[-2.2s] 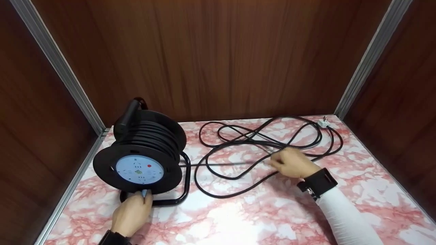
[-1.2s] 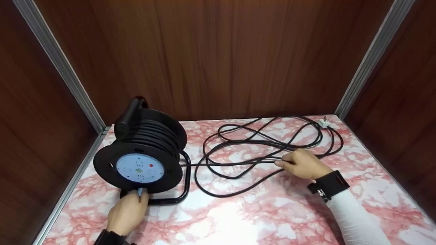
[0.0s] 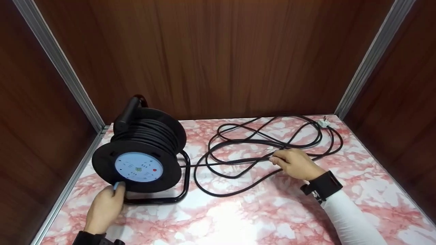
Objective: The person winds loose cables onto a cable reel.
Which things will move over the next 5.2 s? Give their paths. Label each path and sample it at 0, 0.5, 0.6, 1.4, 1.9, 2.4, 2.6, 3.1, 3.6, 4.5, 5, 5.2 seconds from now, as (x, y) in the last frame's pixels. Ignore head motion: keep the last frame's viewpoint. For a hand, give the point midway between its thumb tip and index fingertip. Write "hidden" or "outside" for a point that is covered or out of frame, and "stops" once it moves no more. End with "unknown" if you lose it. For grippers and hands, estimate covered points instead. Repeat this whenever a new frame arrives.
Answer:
left hand: (125, 187) (112, 178) (108, 175) (105, 158) (124, 149) (145, 155) (149, 155) (168, 164) (176, 171) (180, 175) (180, 180) (177, 184)
right hand: (276, 159) (276, 160) (276, 161) (274, 158) (271, 165) (267, 165) (266, 167) (253, 174) (247, 180) (268, 166) (271, 160) (271, 163)

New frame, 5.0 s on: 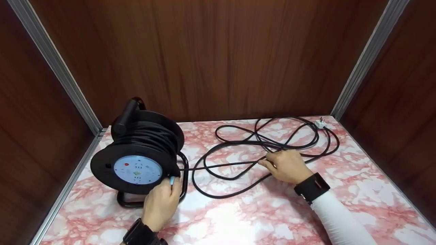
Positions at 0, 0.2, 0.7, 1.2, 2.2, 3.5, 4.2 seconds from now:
left hand: (179, 182) (176, 187) (168, 191) (159, 194) (138, 193) (111, 183) (106, 165)

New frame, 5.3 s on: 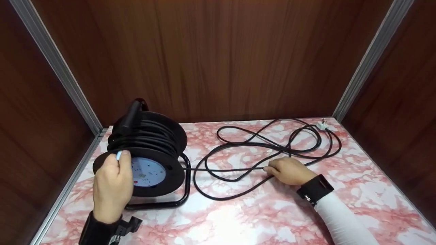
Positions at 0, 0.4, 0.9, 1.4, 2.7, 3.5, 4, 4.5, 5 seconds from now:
left hand: (126, 158) (140, 159) (166, 167) (177, 174) (177, 192) (166, 196) (159, 197) (151, 197) (144, 197)

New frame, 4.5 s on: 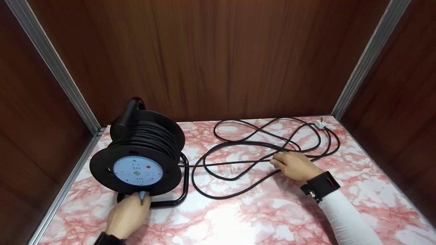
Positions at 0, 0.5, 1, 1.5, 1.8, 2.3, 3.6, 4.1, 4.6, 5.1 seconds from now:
left hand: (149, 196) (142, 196) (134, 195) (126, 193) (120, 191) (113, 188) (115, 157) (125, 157) (147, 158) (161, 163)
right hand: (277, 162) (278, 162) (277, 163) (279, 165) (279, 158) (280, 158) (272, 166) stops

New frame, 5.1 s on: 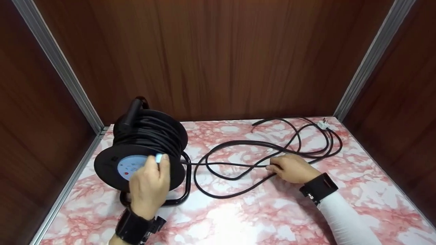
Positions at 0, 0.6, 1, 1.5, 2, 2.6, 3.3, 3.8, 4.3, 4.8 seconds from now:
left hand: (165, 163) (177, 170) (178, 171) (181, 173) (182, 180) (180, 188) (171, 192) (169, 193) (167, 194) (160, 195)
right hand: (273, 167) (271, 168) (276, 163) (289, 158) (294, 160) (284, 164) (278, 166) (278, 165) (282, 163) (287, 160)

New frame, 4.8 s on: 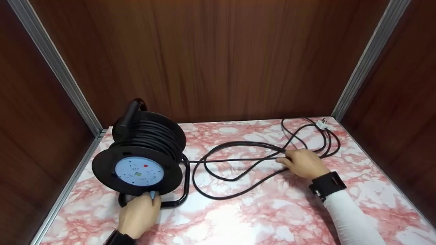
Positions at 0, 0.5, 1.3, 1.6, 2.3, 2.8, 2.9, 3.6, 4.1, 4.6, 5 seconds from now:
left hand: (159, 197) (150, 197) (135, 195) (130, 193) (120, 190) (117, 189) (116, 189) (112, 187) (107, 176) (109, 163) (116, 158)
right hand: (285, 161) (286, 158) (283, 167) (285, 157) (289, 160) (291, 156) (290, 160) (291, 163) (280, 166) (272, 169) (268, 171)

